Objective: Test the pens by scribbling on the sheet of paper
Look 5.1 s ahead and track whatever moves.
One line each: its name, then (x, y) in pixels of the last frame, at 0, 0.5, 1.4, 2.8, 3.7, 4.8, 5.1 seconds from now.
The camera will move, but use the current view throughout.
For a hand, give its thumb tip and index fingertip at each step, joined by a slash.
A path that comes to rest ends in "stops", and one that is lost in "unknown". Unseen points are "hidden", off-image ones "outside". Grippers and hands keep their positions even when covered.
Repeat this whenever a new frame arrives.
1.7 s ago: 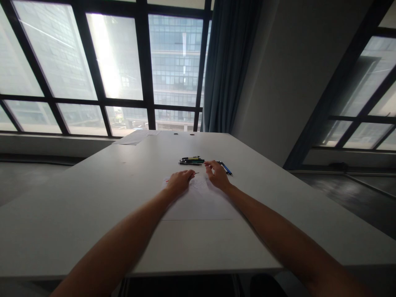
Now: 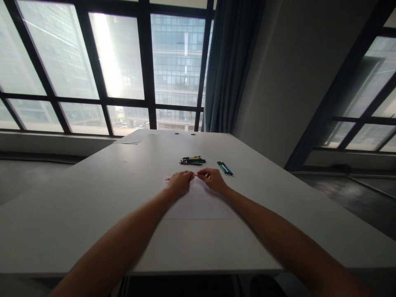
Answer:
pink pen: (182, 177) (183, 178) (183, 178) (183, 178) (194, 177) (204, 179) (217, 169)
right hand: (197, 174)/(196, 175) (197, 174)/(197, 174) (197, 174)/(197, 174) (199, 177)/(199, 178) (201, 177)/(194, 175) (195, 185)/(205, 181) (212, 160)/(209, 171)

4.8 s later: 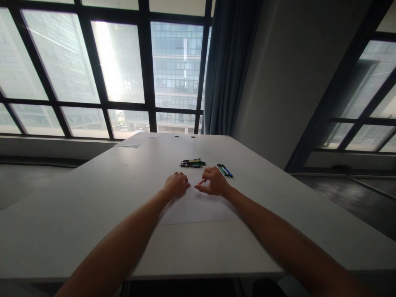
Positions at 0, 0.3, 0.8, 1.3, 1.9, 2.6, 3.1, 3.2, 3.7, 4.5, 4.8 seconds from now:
pink pen: (204, 181) (216, 172) (212, 178) (212, 177) (203, 179) (202, 178) (240, 165) (236, 170) (233, 174) (230, 172) (230, 172)
left hand: (190, 184)/(188, 183) (189, 184)/(188, 183) (190, 184)/(188, 183) (190, 184)/(188, 183) (204, 189)/(208, 183) (199, 191)/(208, 184) (191, 183)/(193, 182) (191, 183)/(192, 183) (188, 183)/(188, 184) (188, 183)/(189, 183) (189, 181)/(191, 175)
right hand: (195, 187)/(205, 184) (211, 163)/(209, 173) (200, 185)/(203, 185) (203, 185)/(205, 186) (203, 175)/(200, 167) (200, 174)/(200, 164) (237, 167)/(236, 163) (237, 172)/(235, 166) (233, 173)/(231, 171) (200, 168)/(200, 167) (206, 170)/(205, 171)

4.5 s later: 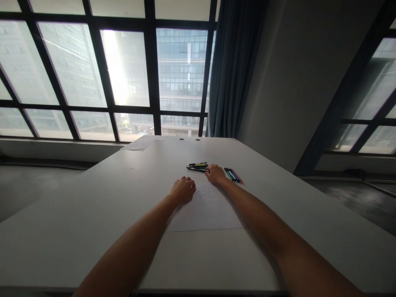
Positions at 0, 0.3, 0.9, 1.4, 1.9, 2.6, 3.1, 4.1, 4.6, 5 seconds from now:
black pen: (199, 171) (204, 176) (207, 179) (213, 183) (207, 182) (206, 181) stops
left hand: (195, 187)/(195, 188) (195, 185)/(197, 179) (199, 181)/(200, 178) (213, 195)/(214, 188) (207, 191)/(210, 181) (205, 190)/(208, 184) (197, 179)/(201, 176) (191, 178)/(196, 177) (205, 183)/(203, 181) (200, 178)/(197, 177)
right hand: (206, 172)/(206, 170) (212, 175)/(211, 175) (216, 179)/(212, 176) (217, 175)/(212, 171) (211, 181)/(204, 171) (211, 182)/(206, 168) (214, 176)/(212, 175) (214, 177)/(214, 181) stops

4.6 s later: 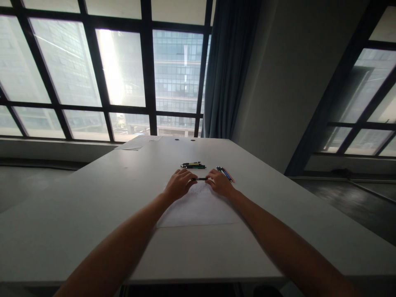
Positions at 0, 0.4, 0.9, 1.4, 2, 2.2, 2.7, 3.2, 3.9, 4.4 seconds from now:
black pen: (200, 179) (198, 177) (197, 179) (195, 178) (184, 183) (184, 182) (183, 183) (183, 183) (182, 183) (181, 187)
small pen tip cone: hidden hidden hidden hidden hidden hidden hidden (198, 182) (208, 178) (206, 178)
left hand: (197, 181)/(196, 179) (193, 176)/(190, 176) (192, 180)/(191, 179) (187, 178)/(187, 179) (193, 183)/(196, 183) (193, 182)/(195, 181) (192, 183)/(195, 182) (192, 183)/(194, 182) (190, 182)/(191, 182) (194, 191)/(192, 186)
right hand: (206, 181)/(205, 179) (207, 178)/(206, 179) (206, 175)/(207, 183) (205, 179)/(204, 181) (197, 184)/(197, 182) (200, 178)/(201, 187) (197, 184)/(198, 181) (198, 182)/(198, 184) (211, 177)/(207, 178) (209, 177)/(205, 175)

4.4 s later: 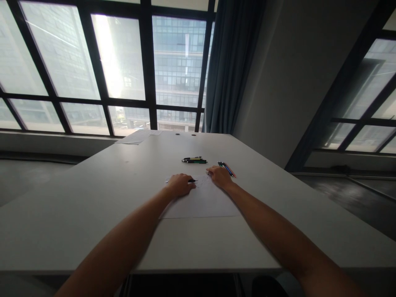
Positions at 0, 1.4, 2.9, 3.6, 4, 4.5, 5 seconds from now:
black pen: (182, 181) (182, 176) (179, 174) (176, 175) (177, 174) (178, 174) (173, 171)
left hand: (195, 185)/(193, 181) (193, 178)/(198, 174) (195, 177)/(195, 176) (194, 185)/(193, 178) (191, 179)/(195, 176) (194, 179)/(196, 177) (191, 173)/(191, 175)
right hand: (210, 171)/(206, 170) (201, 178)/(201, 178) (202, 177)/(201, 176) (207, 174)/(207, 175) (216, 171)/(212, 171) (198, 180)/(196, 178) (208, 172)/(208, 174)

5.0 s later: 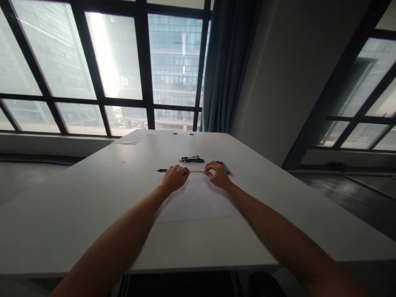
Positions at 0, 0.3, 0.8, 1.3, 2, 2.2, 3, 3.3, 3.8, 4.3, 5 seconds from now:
black pen: (171, 171) (168, 170) (169, 171) (177, 173) (181, 176) (181, 175) (176, 173) (175, 172) (175, 172) (181, 173) (180, 175)
left hand: (188, 172)/(189, 174) (186, 171)/(186, 170) (179, 175)/(188, 166) (179, 181)/(194, 173) (179, 174)/(188, 171) (182, 180)/(190, 177) (183, 172)/(186, 171) (181, 170)/(184, 170) (180, 170)/(183, 170) (184, 174)/(191, 169) (183, 178)/(191, 173)
right hand: (206, 171)/(205, 173) (207, 170)/(207, 172) (204, 174)/(204, 176) (215, 164)/(213, 166) (209, 167)/(209, 171) (201, 176)/(201, 177) (202, 178)/(203, 179) (208, 169)/(206, 171) (210, 169)/(208, 171) (203, 168)/(200, 166) (205, 171)/(203, 172)

